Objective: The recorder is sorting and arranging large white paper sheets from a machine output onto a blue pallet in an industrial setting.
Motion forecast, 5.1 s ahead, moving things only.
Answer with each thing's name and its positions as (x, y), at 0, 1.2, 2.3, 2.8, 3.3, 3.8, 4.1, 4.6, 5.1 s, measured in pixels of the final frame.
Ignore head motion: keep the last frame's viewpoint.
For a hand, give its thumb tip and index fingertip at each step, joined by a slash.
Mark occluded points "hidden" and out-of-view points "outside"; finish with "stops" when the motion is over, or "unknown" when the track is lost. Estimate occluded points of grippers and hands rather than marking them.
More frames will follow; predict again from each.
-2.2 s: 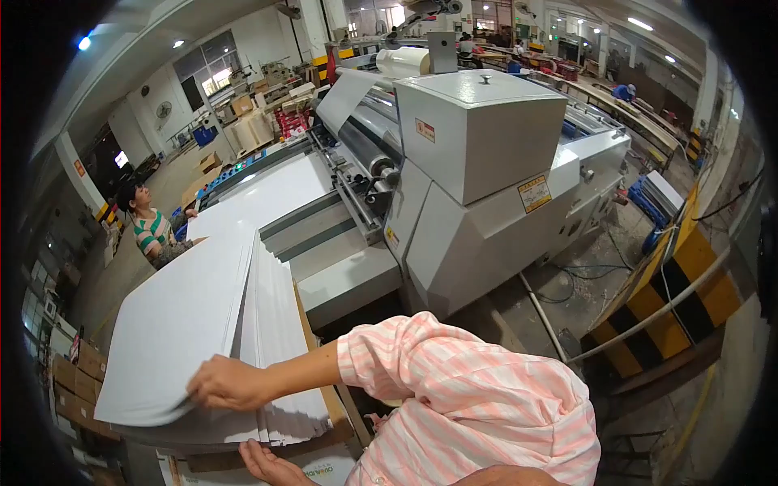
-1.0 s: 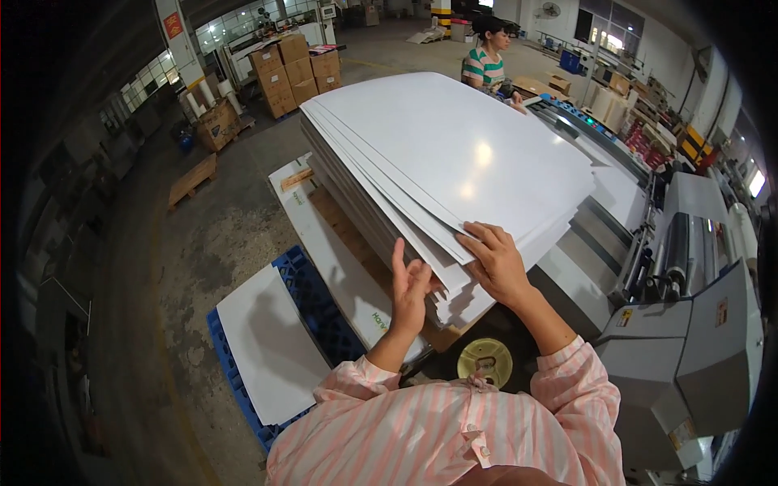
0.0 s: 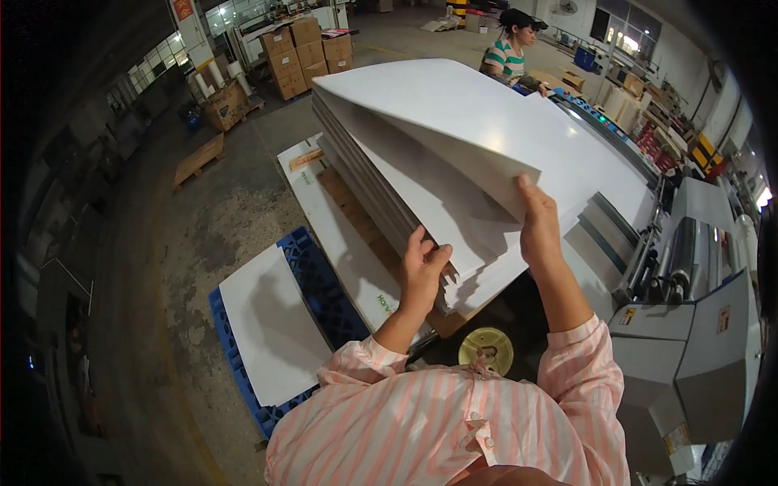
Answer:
fanned batch of white paper sheets: (450, 119) (452, 123) (457, 148) (502, 150) (526, 155) (530, 154) (521, 157) (526, 158) (518, 155)
left hand: (446, 247)/(426, 228) (445, 246)/(425, 227) (432, 243)/(430, 223) (421, 238)/(424, 234) (422, 242)/(420, 232) (436, 248)/(438, 230) (428, 245)/(431, 233) (423, 242)/(427, 228) (424, 236)/(407, 217)
right hand: (514, 187)/(496, 191) (524, 182)/(509, 190) (482, 251)/(471, 231) (459, 232)/(456, 216) (455, 237)/(454, 234) (485, 190)/(479, 202) (461, 241)/(462, 235) (455, 253)/(457, 246) (446, 249)/(453, 249)

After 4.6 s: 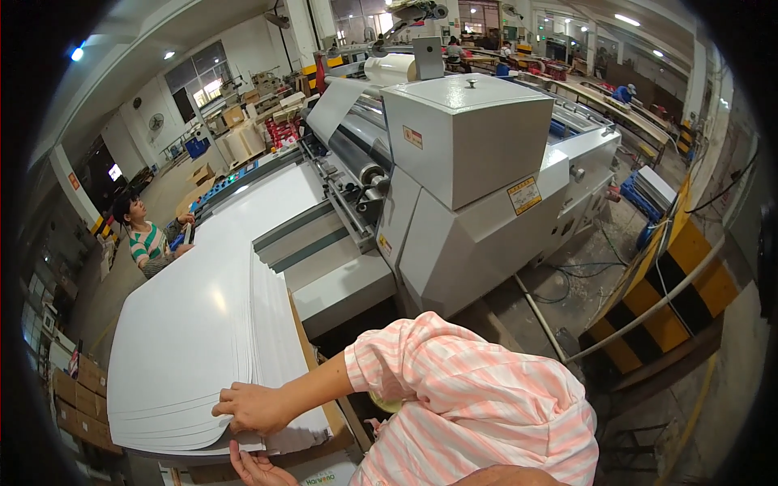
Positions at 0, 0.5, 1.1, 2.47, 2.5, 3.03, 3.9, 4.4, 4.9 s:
fanned batch of white paper sheets: (185, 343) (183, 346) (181, 342) (138, 389) (137, 389) (166, 392) (140, 395) (163, 403) (160, 394)
left hand: (240, 454)/(231, 443) (235, 453)/(221, 454) (239, 449)/(244, 443) (260, 437)/(249, 429) (260, 438)/(250, 430) (249, 445)/(241, 434) (252, 441)/(225, 452) (238, 448)/(224, 444) (239, 445)/(230, 441)
right hand: (249, 439)/(246, 433) (246, 443)/(249, 435) (243, 443)/(232, 430) (201, 374)/(214, 379) (199, 373)/(209, 376) (250, 405)/(231, 409) (198, 373)/(202, 377) (249, 410)/(227, 428) (238, 415)/(221, 410)

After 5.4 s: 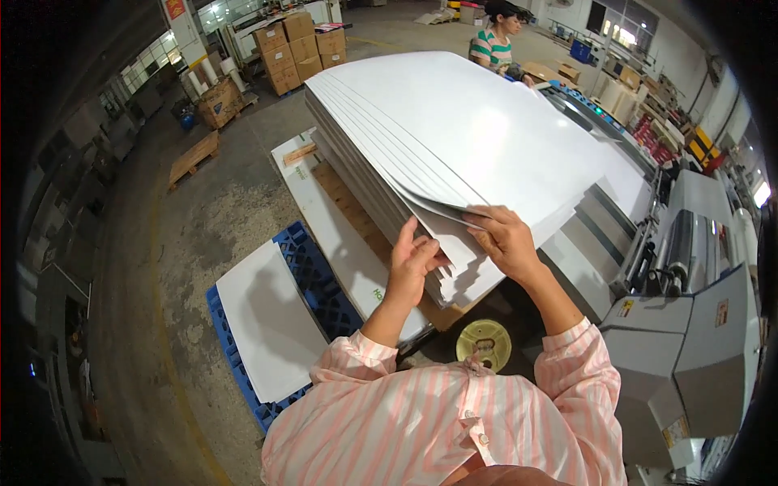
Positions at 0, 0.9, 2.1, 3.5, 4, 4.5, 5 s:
fanned batch of white paper sheets: (450, 134) (443, 108) (450, 118) (444, 135) (446, 105) (453, 137) (450, 137)
left hand: (434, 242)/(423, 216) (441, 239)/(411, 217) (440, 239)/(417, 219) (448, 274)/(449, 250) (459, 249)/(452, 225) (429, 233)/(418, 212) (434, 229)/(432, 216)
right hand: (482, 233)/(473, 219) (523, 164)/(506, 176) (500, 196)/(499, 200) (478, 245)/(471, 227) (527, 162)/(507, 177) (488, 236)/(467, 217) (473, 244)/(470, 235)

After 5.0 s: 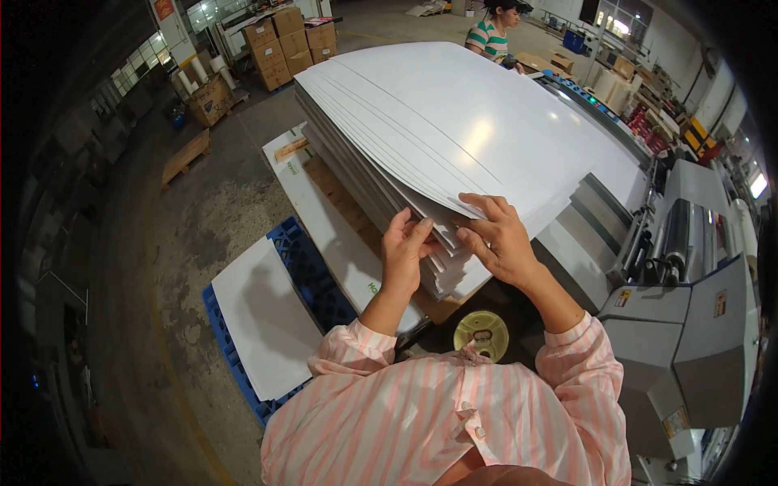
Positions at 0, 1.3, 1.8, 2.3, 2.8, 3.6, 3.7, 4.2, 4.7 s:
fanned batch of white paper sheets: (442, 128) (442, 115) (443, 126) (451, 101) (492, 121) (492, 121) (492, 121) hidden hidden
left hand: (427, 221)/(425, 208) (443, 238)/(448, 245) (445, 246)/(442, 254) (425, 238)/(435, 232) (422, 252)/(422, 233) (409, 231)/(410, 240) (407, 224)/(407, 233) (601, 296)/(594, 294) (629, 403)/(625, 399)
right hand: (467, 236)/(464, 227) (469, 215)/(469, 197) (465, 229)/(467, 220) (471, 178)/(471, 167) (491, 286)/(493, 278) (616, 354)/(617, 348) (634, 381)/(635, 376) (645, 444)/(645, 441) (663, 469)/(661, 467)

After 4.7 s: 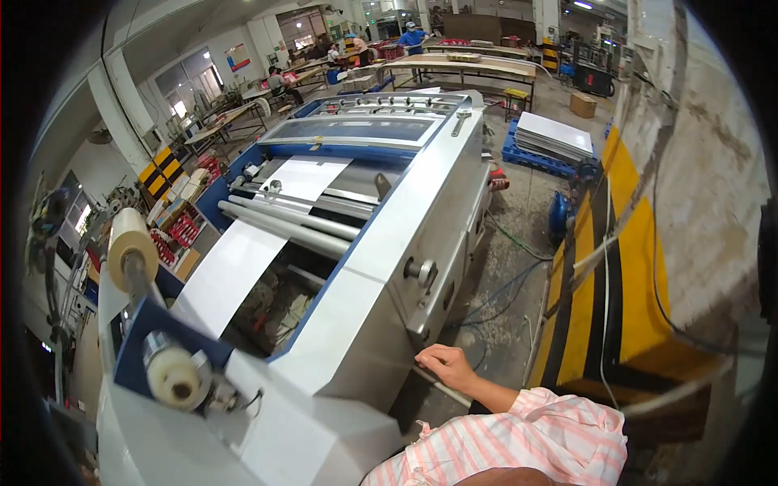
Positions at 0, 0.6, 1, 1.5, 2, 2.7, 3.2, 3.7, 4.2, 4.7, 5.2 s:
bunch of glossy white sheets with grey backs: hidden hidden (418, 101) (418, 101) (418, 101) (418, 101) (418, 101) (415, 99) (418, 92) (444, 90) (492, 88)
left hand: (329, 484)/(329, 482) (460, 277)/(457, 280) (509, 170)/(508, 170) (512, 151)/(507, 154) (496, 146)/(490, 149) (470, 130)/(466, 134) (431, 107)/(425, 102) (426, 118)/(419, 119) (432, 108)/(427, 109) (428, 120)/(425, 122) (424, 124)/(425, 124)
right hand: (425, 358)/(422, 359) (506, 165)/(503, 167) (541, 142)/(537, 143) (550, 148)/(549, 151) (513, 125)/(513, 128) (473, 113)/(474, 117) (443, 110)/(442, 117) (429, 110)/(427, 114) (425, 94)/(425, 95) (469, 58)/(469, 61) unknown

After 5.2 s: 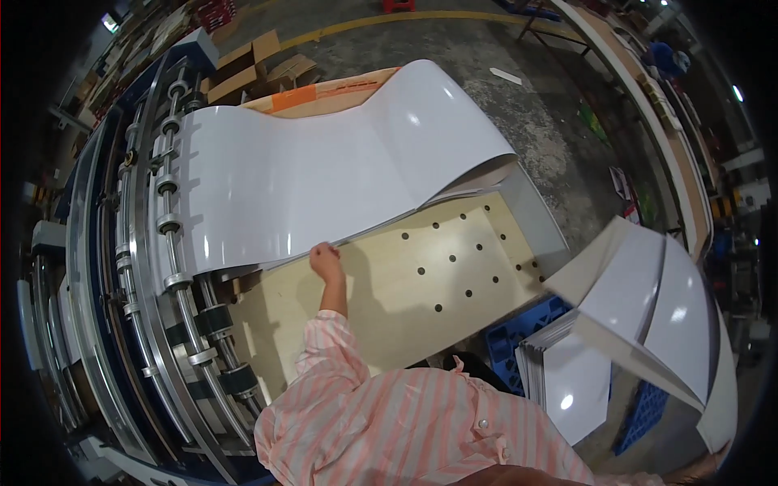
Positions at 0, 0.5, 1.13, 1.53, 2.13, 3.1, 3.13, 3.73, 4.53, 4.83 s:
bunch of glossy white sheets with grey backs: (594, 305) (631, 389) (603, 412) (608, 457) outside outside outside outside (623, 456) (630, 450)
single glossy white sheet: (444, 134) (433, 127) (706, 258) (673, 352) (638, 380) (626, 406) (619, 404) (581, 387) (607, 378) (607, 378)
left hand: (325, 244)/(328, 245) (458, 168)/(451, 159) (723, 355)/(722, 348) (708, 341)/(710, 323) (668, 373)/(667, 369) (607, 389)/(614, 389) (599, 384)/(606, 385) (539, 368)/(543, 364) (580, 424)/(572, 430) (585, 416)/(577, 422)

